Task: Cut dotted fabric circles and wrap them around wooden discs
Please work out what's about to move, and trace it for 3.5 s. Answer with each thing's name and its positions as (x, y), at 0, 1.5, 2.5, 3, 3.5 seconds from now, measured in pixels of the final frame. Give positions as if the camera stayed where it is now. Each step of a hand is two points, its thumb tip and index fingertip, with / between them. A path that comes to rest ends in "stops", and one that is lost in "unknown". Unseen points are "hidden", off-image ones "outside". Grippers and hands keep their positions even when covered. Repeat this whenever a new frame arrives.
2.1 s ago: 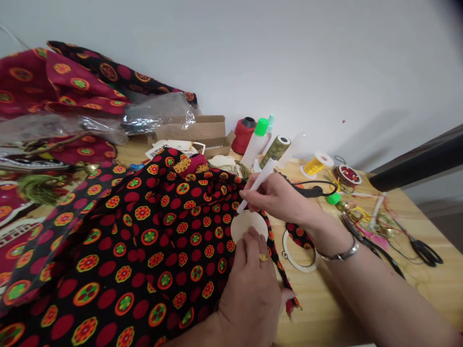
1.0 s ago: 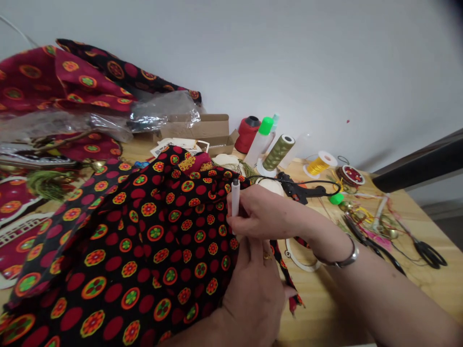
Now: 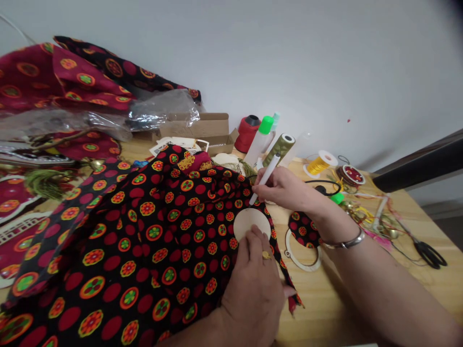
white marking pen: (265, 179) (239, 193) (273, 179) (294, 189) (309, 210)
right hand: (256, 190)/(259, 195) (237, 208)/(242, 211) (261, 191)/(262, 194) (277, 198)/(278, 202) (285, 212)/(289, 219)

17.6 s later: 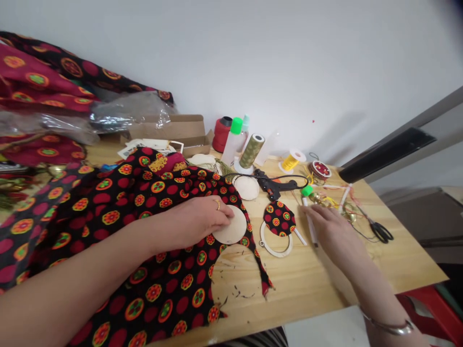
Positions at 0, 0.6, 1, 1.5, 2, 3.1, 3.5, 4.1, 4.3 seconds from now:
round wooden disc: hidden (227, 226) (227, 224) (237, 218) (271, 203) stops
large black dotted fabric: (137, 253) (137, 253) (137, 253) (137, 253) (137, 253) (130, 230) (130, 256) (127, 260) (126, 258)
right hand: (321, 222)/(302, 207) (241, 213)/(239, 206) (223, 249)/(225, 202) (238, 231)/(234, 189) (268, 197)/(265, 183) (244, 238)/(255, 232) (234, 254)/(235, 252) (210, 282)/(208, 276) (200, 309)/(202, 292)

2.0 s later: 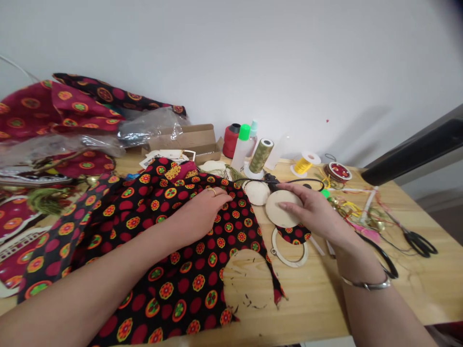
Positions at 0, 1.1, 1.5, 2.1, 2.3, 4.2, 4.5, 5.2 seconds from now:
large black dotted fabric: (145, 227) (149, 234) (148, 261) (145, 265) (145, 262) (166, 227) (164, 232) (163, 210)
left hand: (216, 204)/(232, 199) (214, 272)/(208, 282) outside outside outside unknown
right hand: (279, 202)/(275, 187) (255, 245)/(266, 239) (244, 261)/(246, 258) (221, 288)/(219, 282) (212, 315)/(214, 297) (259, 221)/(241, 205) (262, 209)/(255, 204) (272, 194)/(267, 194)

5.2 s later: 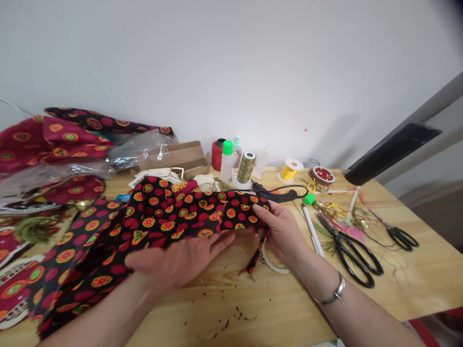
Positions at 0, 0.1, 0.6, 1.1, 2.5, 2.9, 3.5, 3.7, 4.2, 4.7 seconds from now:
large black dotted fabric: (148, 231) (149, 221) (149, 235) (149, 242) (141, 238) (139, 238) (134, 231) (139, 228) (133, 231) (132, 236)
large black scissors: (349, 250) (349, 250) (349, 250) (349, 250) (351, 251) (318, 236) (244, 200) (236, 212) (235, 217) (232, 214)
left hand: (183, 219)/(216, 213) (147, 202)/(207, 191) (210, 236)/(206, 206) (226, 236)/(226, 217) (206, 214)/(220, 211) (203, 211)/(213, 204) (198, 208)/(199, 192) (203, 215)/(200, 193) (202, 223)/(206, 202) (209, 219)/(214, 210)
right hand: (254, 205)/(252, 205) (253, 205)/(250, 204) (247, 212)/(244, 208) (238, 228)/(239, 220) (363, 258)/(359, 247) unknown

